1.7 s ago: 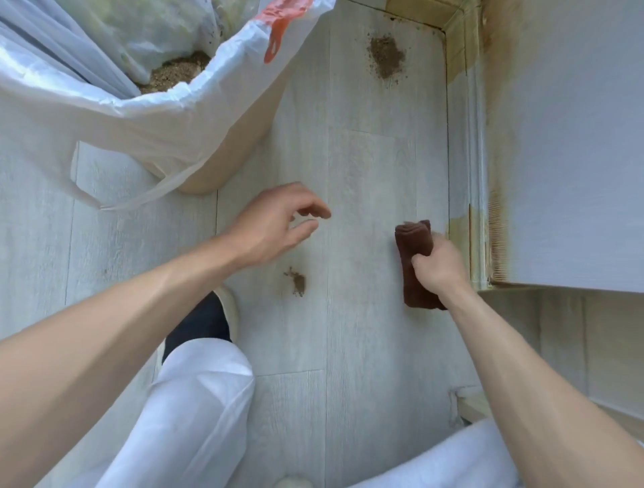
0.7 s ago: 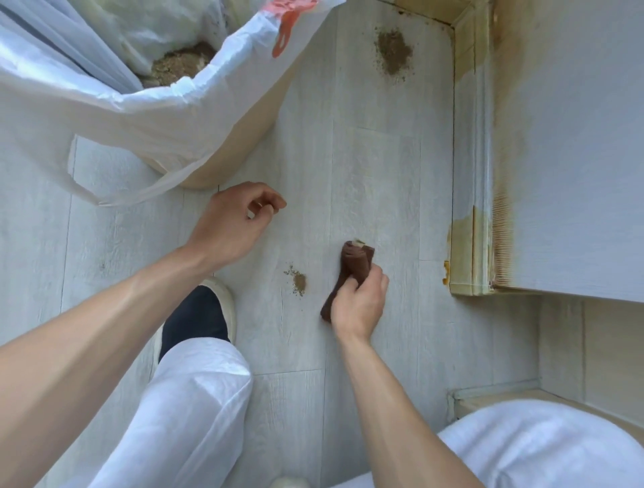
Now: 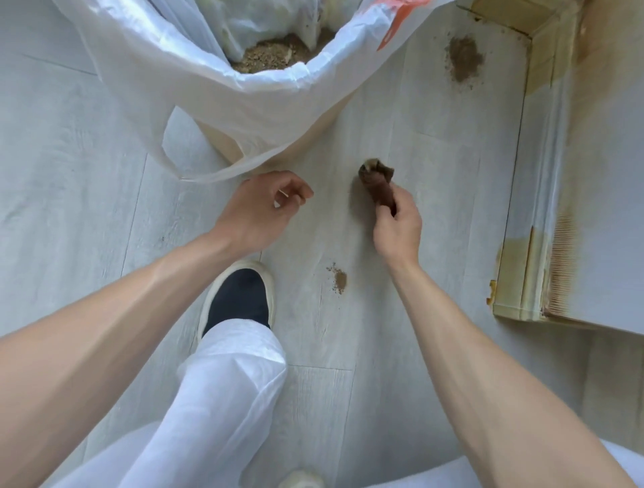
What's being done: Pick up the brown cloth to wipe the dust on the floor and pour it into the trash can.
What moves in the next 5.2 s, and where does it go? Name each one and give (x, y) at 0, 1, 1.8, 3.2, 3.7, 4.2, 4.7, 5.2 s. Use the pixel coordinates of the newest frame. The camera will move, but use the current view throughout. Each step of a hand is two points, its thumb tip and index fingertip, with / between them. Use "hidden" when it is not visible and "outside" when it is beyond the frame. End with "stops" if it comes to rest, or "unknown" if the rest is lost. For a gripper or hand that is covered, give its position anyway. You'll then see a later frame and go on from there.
brown cloth: (378, 186) (390, 243) (419, 291) (312, 271) (345, 178) outside outside outside
left hand: (296, 195)/(312, 196) (292, 205)/(308, 206) (300, 204)/(316, 204) (296, 202)/(312, 202) (301, 193)/(328, 187) outside outside outside
right hand: (386, 215)/(381, 188) (408, 251)/(390, 236) (427, 285)/(423, 272) (315, 280)/(307, 260) unknown

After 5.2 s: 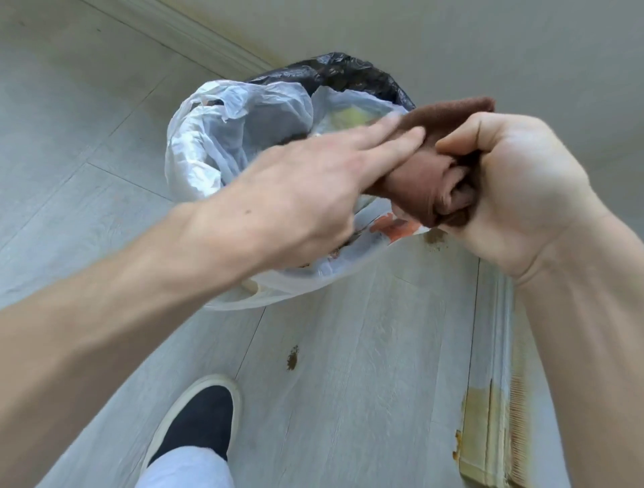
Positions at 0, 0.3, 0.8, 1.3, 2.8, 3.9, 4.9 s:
brown cloth: (433, 161) (446, 154) (506, 206) (355, 379) (375, 405) (364, 396) (434, 385)
left hand: (333, 183)/(403, 126) (308, 172)/(350, 143) (455, 209)/(453, 225) (350, 376)/(344, 343) (254, 335)/(268, 320) (260, 330)/(273, 314) (300, 353)/(316, 348)
right hand: (438, 156)/(402, 138) (472, 146)/(422, 130) (529, 225)/(492, 174) (393, 358)/(360, 359) (378, 393)/(384, 375) (372, 387)/(373, 369) (449, 371)/(451, 355)

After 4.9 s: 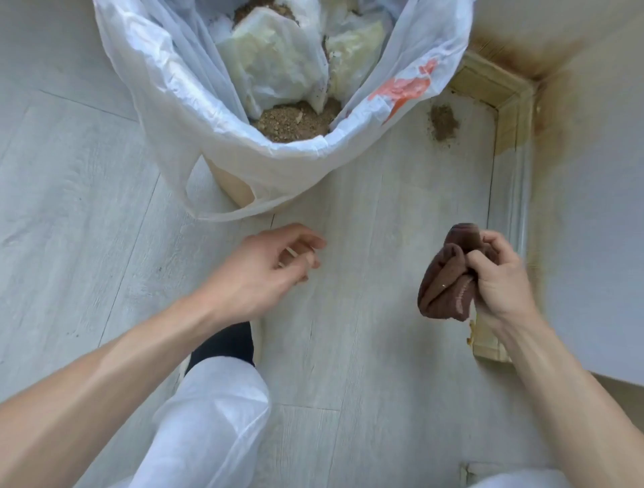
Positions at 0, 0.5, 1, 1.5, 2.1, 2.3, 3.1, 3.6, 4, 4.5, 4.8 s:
brown cloth: (450, 274) outside outside (406, 7) (529, 93) (492, 258) (422, 188) (415, 276) (422, 177) (432, 145) (460, 146)
tan trash can with white plastic liner: (282, 96) (282, 96) (282, 96) (282, 96) (282, 96) (282, 96) (232, 82) (197, 31) stops
left hand: (310, 255)/(326, 248) outside outside outside (438, 61)/outside (424, 176)/(537, 128) (316, 161)/(336, 100) (333, 143)/(329, 116) stops
right hand: (464, 260)/(467, 242) outside outside outside (559, 73)/(528, 32) (513, 275)/(500, 228) (428, 185)/(449, 180) (426, 271)/(443, 268) (433, 171)/(450, 174) (444, 138)/(454, 144) (473, 142)/(474, 137)

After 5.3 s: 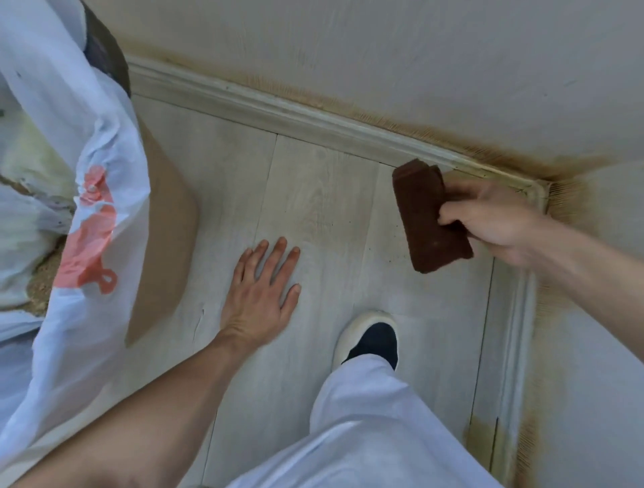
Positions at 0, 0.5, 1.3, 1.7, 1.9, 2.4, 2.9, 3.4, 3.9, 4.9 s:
brown cloth: (429, 216) (261, 200) (362, 230) (485, 225) (490, 239) (489, 230) (477, 212) (442, 199) (440, 196) (436, 193)
left hand: (293, 284)/(288, 248) (240, 279)/(261, 274) (305, 218)/(321, 192) (347, 204)/(355, 183) (328, 223)/(345, 195) (323, 232)/(347, 195) stops
right hand: (442, 219)/(423, 197) (265, 210)/(257, 211) (371, 238)/(362, 227) (507, 223)/(504, 214) (505, 236)/(512, 234) (509, 229)/(504, 225) (477, 205)/(481, 200) (446, 196)/(445, 193) (449, 188)/(451, 185) (446, 186)/(447, 183)

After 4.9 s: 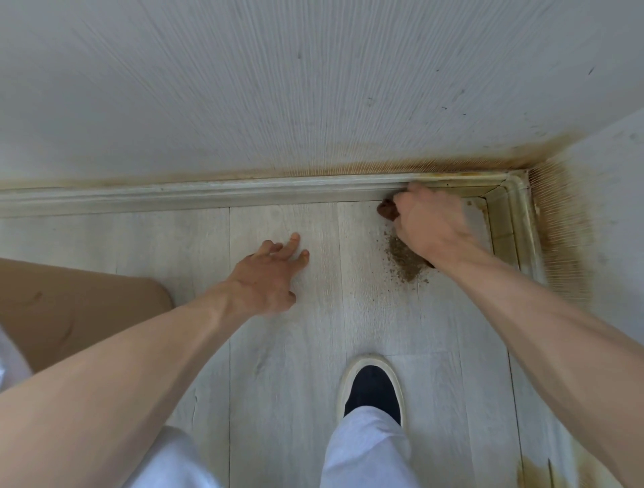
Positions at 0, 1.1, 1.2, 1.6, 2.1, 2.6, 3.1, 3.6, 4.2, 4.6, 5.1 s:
brown cloth: (397, 219) (368, 230) (364, 216) (368, 216) (354, 237) (427, 212) (410, 240) (385, 232) (431, 263) (444, 282) (437, 323)
left hand: (291, 292)/(308, 247) (288, 292)/(308, 246) (287, 292)/(308, 246) (289, 290)/(307, 247) (291, 290)/(308, 247) (291, 292)/(308, 248) (293, 291)/(309, 247) (292, 291)/(309, 247) (293, 292)/(310, 249) (296, 293)/(308, 248) (308, 283)/(320, 247)
right hand: (405, 210)/(407, 205) (380, 219)/(373, 221) (379, 211)/(370, 212) (383, 211)/(378, 217) (366, 229)/(358, 230) (433, 211)/(417, 195) (426, 244)/(403, 229) (396, 236)/(368, 230) (443, 252)/(439, 229) (453, 271)/(456, 248) (447, 313)/(464, 302)

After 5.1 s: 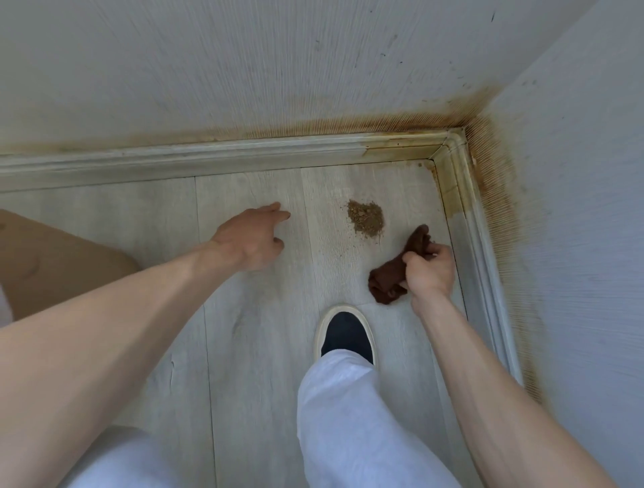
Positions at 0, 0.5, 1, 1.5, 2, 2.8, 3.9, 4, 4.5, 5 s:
brown cloth: (399, 268) (391, 269) (326, 271) (349, 239) (321, 228) (338, 244) (401, 212) (387, 208) (417, 202) (375, 198)
left hand: (277, 237)/(286, 205) (301, 230)/(313, 216) (315, 245)/(303, 256) (336, 210)/(323, 205) (316, 198)/(303, 196) (334, 218)/(317, 234) (284, 236)/(292, 232) (281, 234)/(290, 230) (313, 215)/(322, 211) (369, 160)/(384, 178)
right hand: (406, 257)/(420, 246) (400, 275)/(407, 267) (330, 286)/(331, 278) (348, 254)/(351, 247) (320, 241)/(315, 241) (344, 260)/(349, 253) (402, 201)/(408, 191) (389, 203)/(389, 189) (426, 191)/(421, 177) (389, 181)/(400, 188)

